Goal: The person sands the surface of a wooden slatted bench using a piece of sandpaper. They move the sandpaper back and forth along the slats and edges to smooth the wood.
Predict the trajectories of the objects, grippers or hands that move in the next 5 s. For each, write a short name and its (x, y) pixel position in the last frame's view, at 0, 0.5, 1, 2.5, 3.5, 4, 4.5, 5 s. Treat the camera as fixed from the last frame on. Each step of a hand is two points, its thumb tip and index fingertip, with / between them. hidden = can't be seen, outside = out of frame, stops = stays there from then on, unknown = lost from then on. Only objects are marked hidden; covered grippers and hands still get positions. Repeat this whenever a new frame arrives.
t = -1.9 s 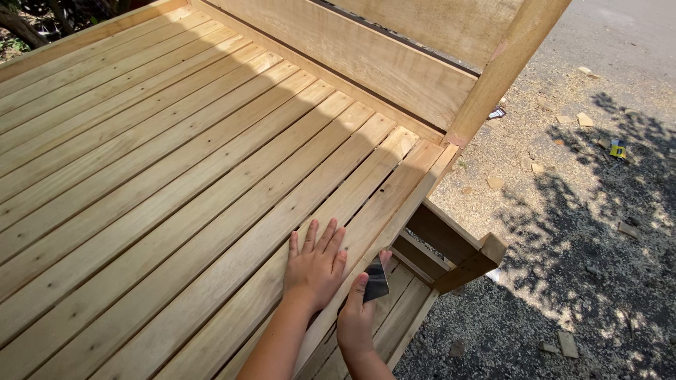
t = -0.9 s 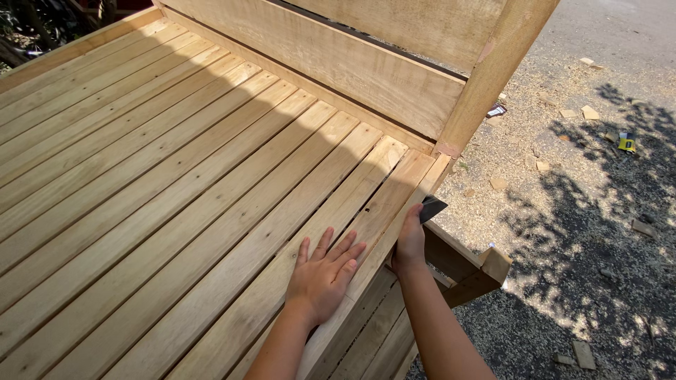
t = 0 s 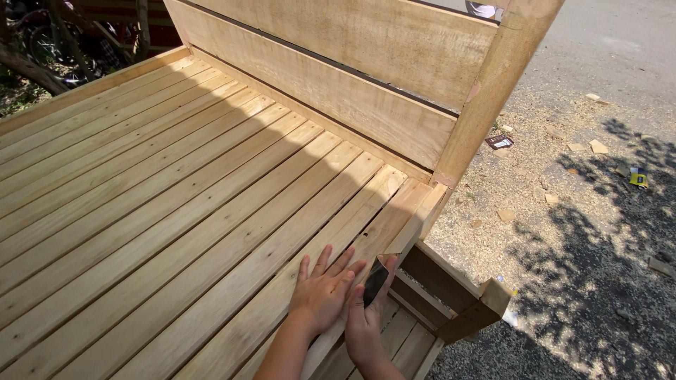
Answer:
folded black and tan sandpaper: (375, 282) (371, 278) (353, 282) (421, 204) (424, 215) (426, 207) (406, 235) (408, 231)
left hand: (351, 274)/(363, 260) (334, 270)/(324, 258) (312, 317)/(300, 322) (320, 315)/(298, 314) (318, 330)/(299, 313) (329, 315)/(308, 301) (343, 303)/(324, 288) (344, 304)/(326, 290)
right hand: (367, 283)/(396, 260) (349, 284)/(365, 248) (334, 309)/(334, 272) (409, 202)/(429, 195) (416, 212)/(415, 198) (411, 219)/(428, 198) (405, 228)/(416, 212) (408, 222)/(405, 215)

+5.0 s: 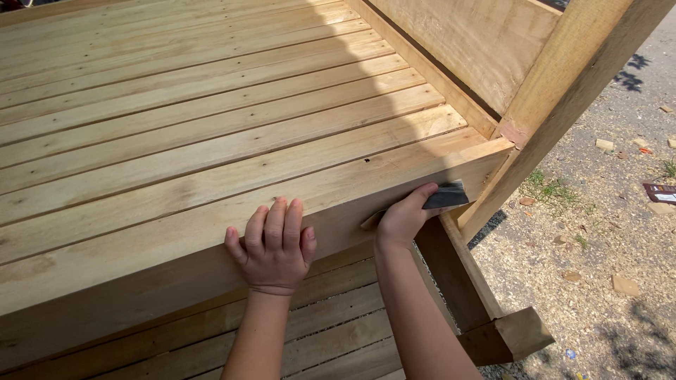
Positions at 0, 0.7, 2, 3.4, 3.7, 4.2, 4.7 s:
folded black and tan sandpaper: (439, 198) (455, 199) (403, 207) (460, 195) (383, 224) (366, 223) (280, 224)
left hand: (310, 227)/(296, 201) (311, 228)/(299, 201) (312, 229)/(301, 202) (310, 230)/(302, 203) (311, 230)/(302, 204) (301, 235)/(296, 208) (202, 266)/(185, 239)
right hand: (440, 181)/(447, 182) (454, 182)/(448, 176) (407, 191)/(440, 185) (444, 182)/(434, 176) (385, 205)/(423, 200) (356, 216)/(394, 194) (245, 244)/(268, 210)

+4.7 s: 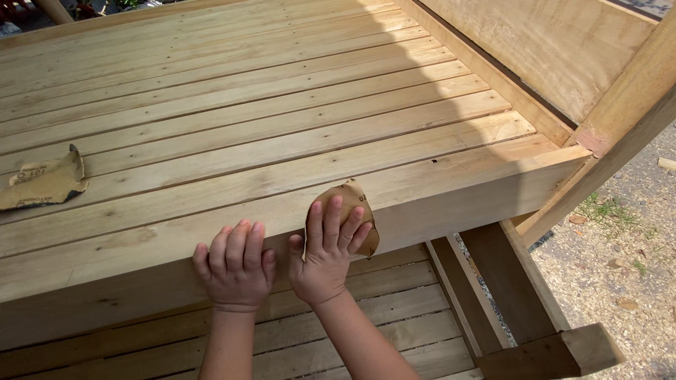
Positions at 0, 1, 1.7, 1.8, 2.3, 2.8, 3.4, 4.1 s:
folded black and tan sandpaper: (344, 217) (522, 195) (437, 200) (354, 214) (469, 205) (506, 201) (492, 207) (492, 207)
left hand: (270, 250)/(257, 224) (268, 247)/(258, 224) (274, 246)/(261, 223) (272, 245)/(260, 223) (276, 245)/(265, 224) (276, 247)/(264, 223) (251, 266)/(236, 228) (205, 279)/(190, 236)
right hand: (310, 233)/(335, 203) (512, 185)/(511, 173) (416, 196)/(449, 180) (330, 216)/(374, 192) (438, 205)/(457, 180) (461, 206)/(487, 151) (444, 209)/(449, 165) (442, 206)/(451, 164)

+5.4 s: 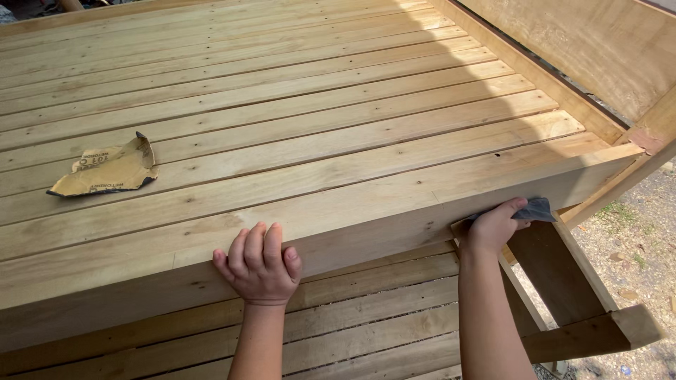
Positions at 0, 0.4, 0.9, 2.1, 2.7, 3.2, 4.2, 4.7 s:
folded black and tan sandpaper: (526, 212) (410, 233) (366, 243) (366, 242) (371, 242) (449, 212) (489, 196) (425, 218)
right hand: (517, 201)/(519, 212) (401, 221)/(435, 208) (358, 229)/(403, 219) (358, 225)/(404, 216) (369, 228)/(415, 217) (440, 207)/(448, 201) (480, 186)/(515, 187) (414, 202)/(458, 198)

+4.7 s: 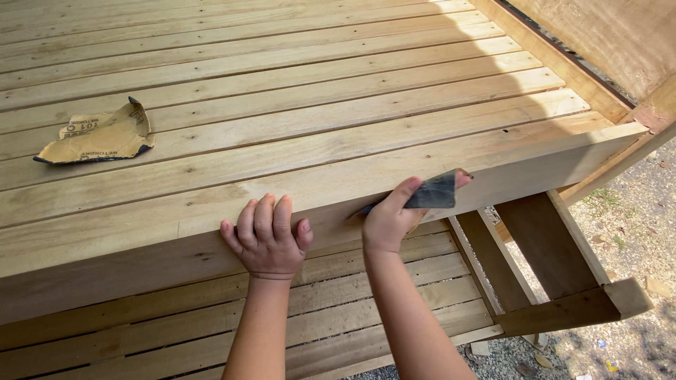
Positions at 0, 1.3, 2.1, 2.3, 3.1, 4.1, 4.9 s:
folded black and tan sandpaper: (431, 193) (467, 206) (526, 199) (402, 232) (488, 208) (431, 214) (395, 222)
left hand: (304, 219)/(286, 197) (304, 222)/(285, 200) (296, 219)/(278, 199) (295, 219)/(276, 199) (310, 214)/(288, 195) (314, 216)/(291, 197) (312, 219)/(299, 195)
right hand: (422, 177)/(465, 174) (460, 196)/(439, 184) (526, 184)/(499, 171) (414, 214)/(399, 208) (496, 193)/(475, 181) (435, 204)/(435, 200) (396, 208)/(428, 204)

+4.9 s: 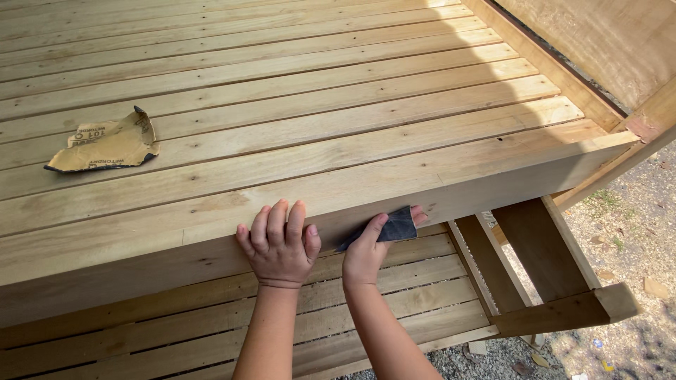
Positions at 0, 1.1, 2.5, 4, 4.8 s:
folded black and tan sandpaper: (392, 227) (436, 208) (375, 206) (454, 192) (335, 238)
left hand: (311, 224)/(299, 202) (308, 206)/(297, 191) (308, 191)/(305, 168) (238, 186)/(246, 170) (237, 212)/(256, 187)
right hand: (393, 214)/(424, 209) (392, 199)/(397, 159) (363, 220)/(344, 179) (431, 208)/(422, 170) (317, 219)/(314, 220)

